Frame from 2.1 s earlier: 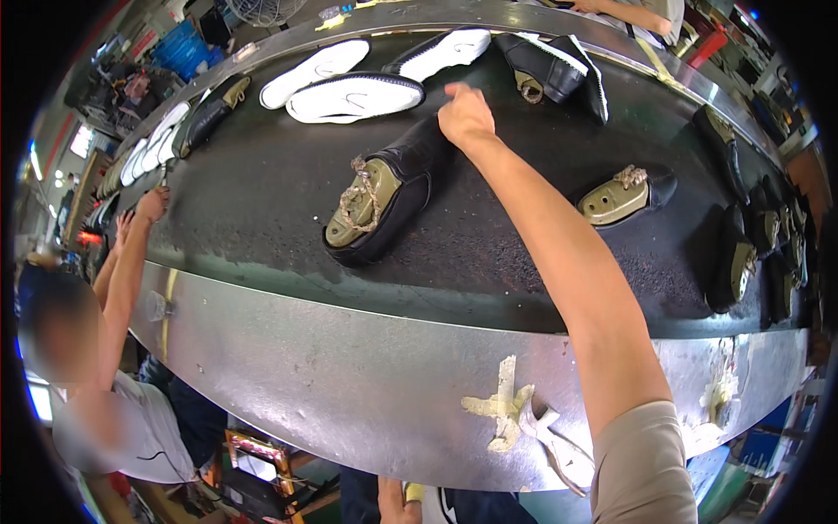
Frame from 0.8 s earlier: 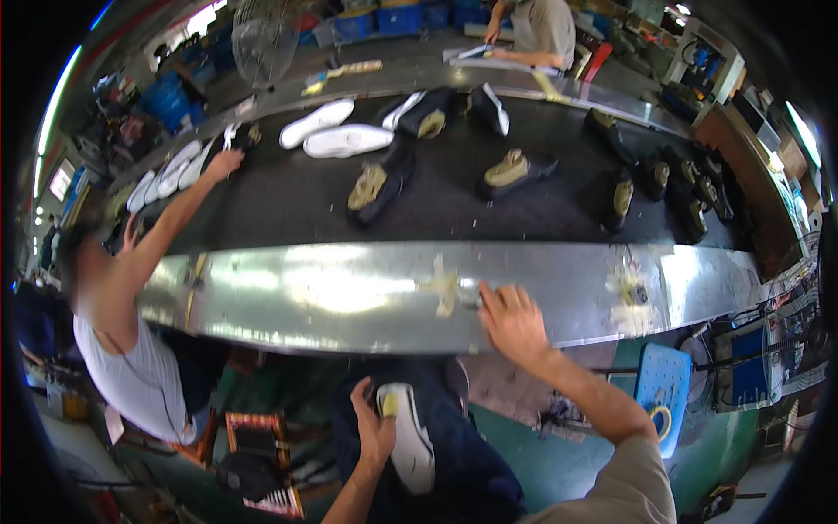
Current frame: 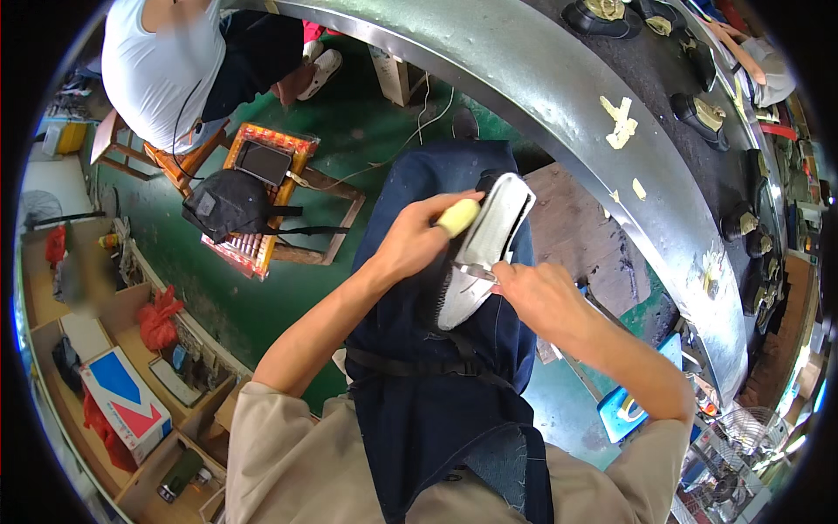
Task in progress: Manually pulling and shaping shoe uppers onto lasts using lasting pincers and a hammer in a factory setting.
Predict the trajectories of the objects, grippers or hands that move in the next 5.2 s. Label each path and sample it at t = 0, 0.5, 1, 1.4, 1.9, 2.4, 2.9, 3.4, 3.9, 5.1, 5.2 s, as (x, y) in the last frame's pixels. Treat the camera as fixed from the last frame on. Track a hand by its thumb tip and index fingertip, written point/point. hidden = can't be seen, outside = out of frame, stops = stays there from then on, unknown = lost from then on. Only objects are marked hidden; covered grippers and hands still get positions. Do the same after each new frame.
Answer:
metal lasting pincers: (482, 272) (454, 278) (477, 274) (482, 294) (476, 258) (493, 219) (472, 221) (465, 207) (516, 235) (478, 236) (483, 235)
black shoe on last with white insole: (481, 252) (463, 235) (476, 239) (477, 240) (481, 231) (472, 241) (450, 237) (452, 241) (420, 303) (463, 234) (468, 232)
left hand: (464, 219)/(476, 192) (437, 237)/(448, 237) (469, 244)/(460, 249) (449, 276)/(435, 236) (457, 281)/(437, 221) (445, 225)/(452, 193) (439, 222)/(428, 178) (454, 236)/(430, 181) (395, 312)/(411, 261) (436, 208)/(442, 186) (439, 210)/(446, 186)
right hand: (489, 294)/(504, 283) (444, 289)/(461, 291) (481, 293)/(492, 291) (481, 316)/(497, 316) (477, 278)/(489, 268) (495, 234)/(513, 232) (465, 243)/(475, 249) (461, 222)/(477, 221) (512, 226)/(505, 238) (485, 257)/(488, 245) (492, 255)/(497, 244)

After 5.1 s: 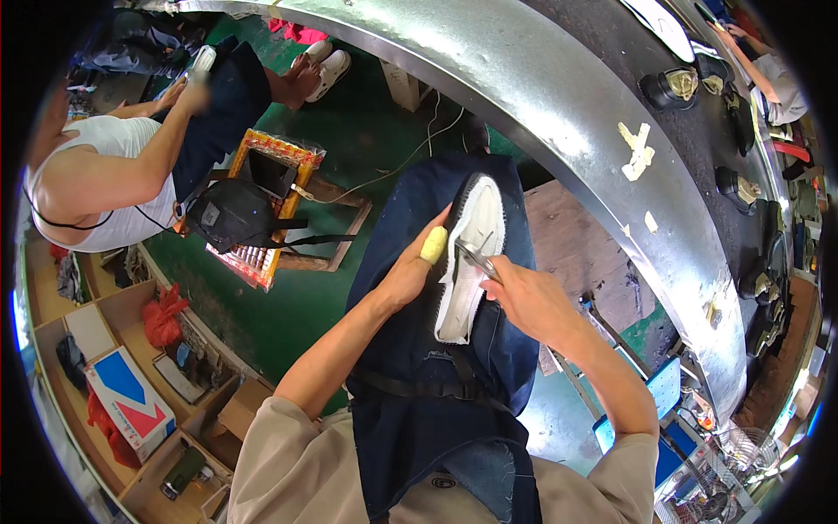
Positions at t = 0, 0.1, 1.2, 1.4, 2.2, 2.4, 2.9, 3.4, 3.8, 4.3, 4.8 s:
metal lasting pincers: (482, 263) (487, 263) (465, 260) (487, 279) (483, 304) (468, 275) (474, 251) (476, 281) (526, 286) (655, 230) (683, 219)
black shoe on last with white insole: (467, 258) (472, 257) (451, 248) (458, 253) (464, 254) (465, 255) (460, 254) (451, 254) (440, 248) (450, 261) (467, 257)
left hand: (441, 231)/(448, 207) (444, 234)/(452, 207) (437, 252)/(421, 204) (445, 250)/(431, 207) (461, 299)/(427, 218) (466, 300)/(434, 217) (440, 218)/(452, 206) (444, 224)/(442, 199) (406, 206)/(455, 215) (433, 209)/(465, 234) (452, 227)/(458, 219)
right hand: (488, 285)/(492, 271) (495, 284)/(501, 271) (453, 280)/(466, 291) (483, 288)/(490, 298) (489, 331)/(508, 323) (473, 299)/(488, 292) (459, 264)/(467, 282) (471, 289)/(472, 291) (525, 279)/(511, 278) (647, 237)/(646, 230) (454, 330)/(461, 288)

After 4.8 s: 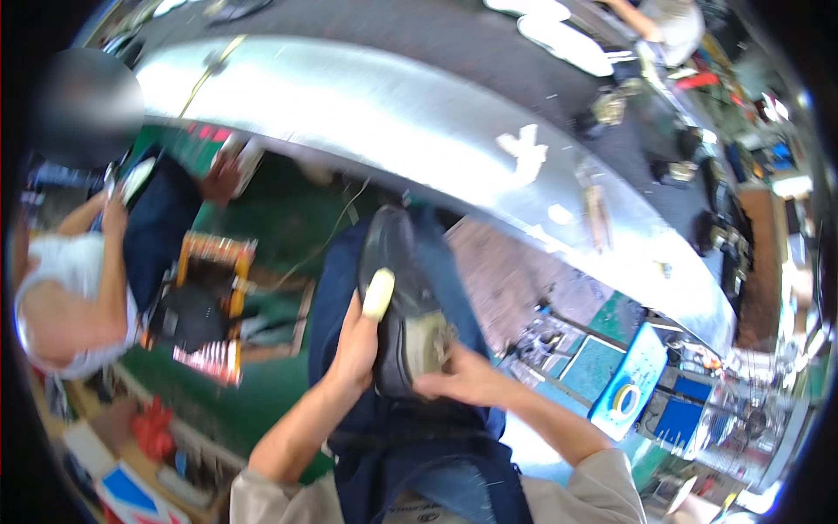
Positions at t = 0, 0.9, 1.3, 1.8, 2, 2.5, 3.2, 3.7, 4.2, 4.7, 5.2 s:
metal lasting pincers: (596, 210) (596, 210) (596, 210) (596, 210) (596, 210) (475, 268) (463, 320) (442, 310) (472, 266) (417, 412) (437, 350)
black shoe on last with white insole: (403, 304) (637, 135) stops
black shoe on last with white insole: (566, 43) (566, 43) (575, 46) (502, 143) (406, 297) (420, 312) (418, 324) (413, 321) (419, 314) stops
left hand: (382, 281)/(390, 272) (366, 154)/(368, 124) (390, 140)/(398, 106) (425, 150)/(389, 106) (420, 263)/(383, 203) (410, 268)/(402, 232) (409, 292)/(407, 248) (406, 277)/(408, 241) (403, 273)/(411, 236) (400, 263)/(411, 229) (415, 261)/(422, 229)
right hand: (412, 374)/(412, 333) (615, 91)/(622, 85) (593, 73)/(618, 66) (582, 180)/(571, 192) (595, 204)/(613, 185) (448, 313)/(466, 280) (460, 328)/(446, 329) (453, 341)/(460, 328) (447, 298)/(455, 289) (451, 397)/(448, 395) (475, 355)/(473, 347)

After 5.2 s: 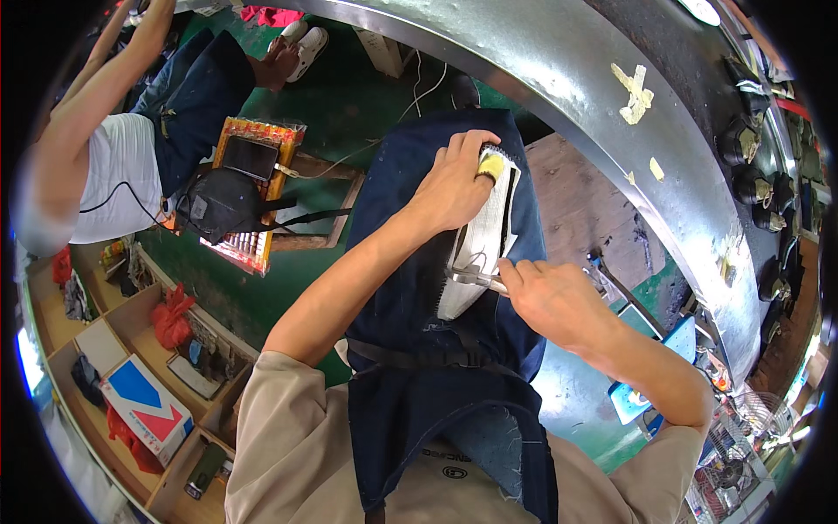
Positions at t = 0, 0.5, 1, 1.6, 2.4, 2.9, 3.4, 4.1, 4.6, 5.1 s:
metal lasting pincers: (484, 279) (486, 276) (467, 268) (493, 232) (472, 203) (527, 206) (550, 182) (551, 189) (502, 235) (466, 241)
black shoe on last with white insole: (478, 236) (476, 228) (459, 224) (468, 230) (454, 230) (410, 226) (427, 224) (473, 209) (485, 220) (460, 217)
left hand: (478, 175)/(491, 143) (431, 255)/(447, 252) (421, 246)/(447, 245) (445, 274)/(426, 230) (444, 224)/(421, 169) (417, 214)/(411, 170) (378, 218)/(358, 189) (445, 154)/(463, 145) (454, 189)/(470, 168) (429, 214)/(437, 183)
right hand: (522, 293)/(522, 284) (523, 302)/(524, 295) (474, 293)/(495, 290) (494, 259)/(510, 249) (468, 220)/(482, 209) (515, 225)/(510, 234) (550, 203)/(536, 201) (552, 206)/(545, 198) (497, 251)/(490, 250) (460, 260)/(481, 256)

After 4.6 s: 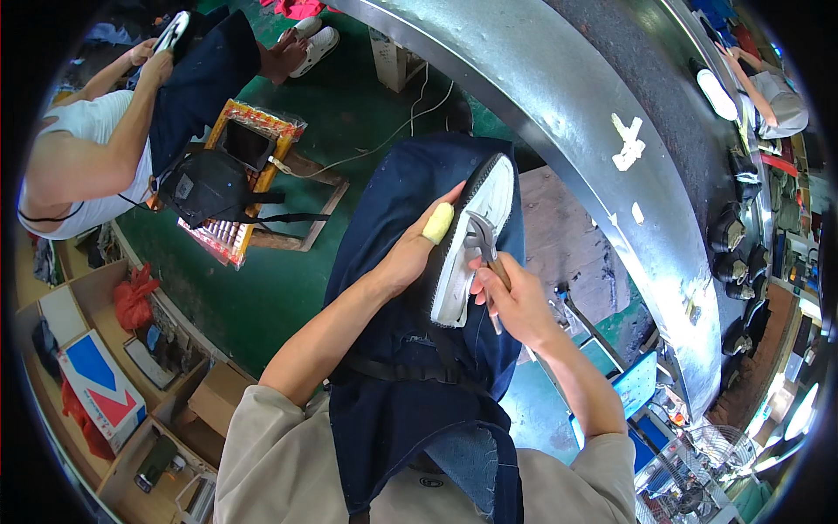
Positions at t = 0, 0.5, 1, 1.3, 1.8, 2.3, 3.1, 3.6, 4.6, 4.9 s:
metal lasting pincers: (488, 255) (453, 258) (435, 296) (464, 310) (477, 258) (448, 258) (529, 252) (637, 177) stops
black shoe on last with white insole: (471, 240) (447, 234) (445, 238) (447, 239) (442, 238) (437, 241) (424, 233) (426, 246) (519, 180) (698, 203)
left hand: (448, 207)/(463, 188) (419, 227)/(428, 199) (431, 239)/(418, 205) (431, 270)/(414, 208) (405, 204)/(419, 186) (414, 212)/(414, 190) (375, 192)/(429, 206) (401, 193)/(450, 228) (493, 206)/(484, 154) (476, 164)/(480, 135)
right hand: (480, 271)/(472, 270) (444, 275)/(464, 275) (442, 319)/(461, 304) (460, 317)/(474, 330) (476, 267)/(469, 273) (456, 255)/(433, 265) (533, 249)/(519, 257) (584, 220)/(599, 191) (498, 270)/(520, 215) (709, 220)/(693, 214)

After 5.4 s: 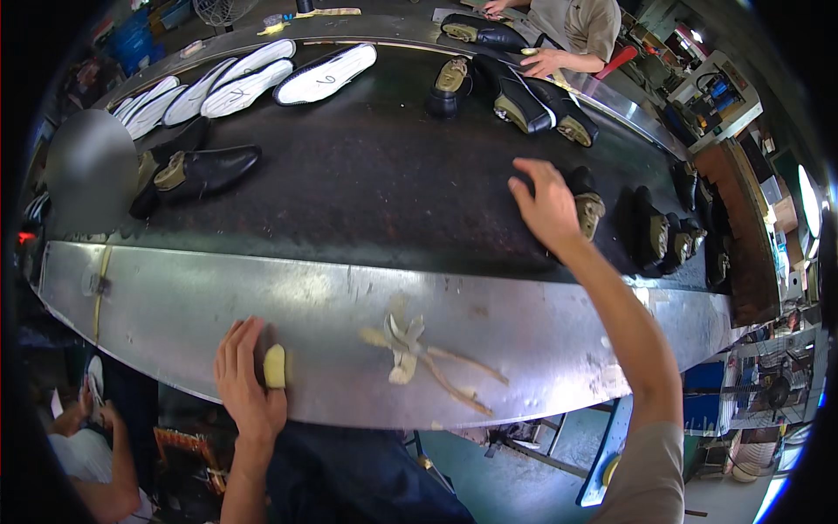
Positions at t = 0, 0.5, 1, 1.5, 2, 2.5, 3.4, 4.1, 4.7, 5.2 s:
metal lasting pincers: (435, 363) (435, 363) (435, 363) (435, 363) (440, 374) (391, 452) (378, 517) (372, 522) (364, 505) (365, 488)
black shoe on last with white insole: (516, 96) (528, 96) (494, 271) (317, 522) (339, 507) outside outside outside stops
left hand: (268, 363)/(256, 326) (278, 378)/(270, 347) (320, 397)/(306, 366) (259, 487)/(304, 458) (318, 458)/(299, 429) (314, 476)/(311, 450) (337, 497)/(317, 469) (291, 447)/(330, 438) (312, 462)/(323, 444) (328, 477)/(318, 446)
right hand: (515, 182)/(520, 163) (524, 132)/(566, 115) (592, 331)/(560, 307) (444, 418)/(442, 375) (435, 385)/(449, 370) (379, 467)/(391, 446) (388, 515)/(373, 514) outside/(382, 520) (376, 515)/(385, 505) (368, 497)/(372, 484)

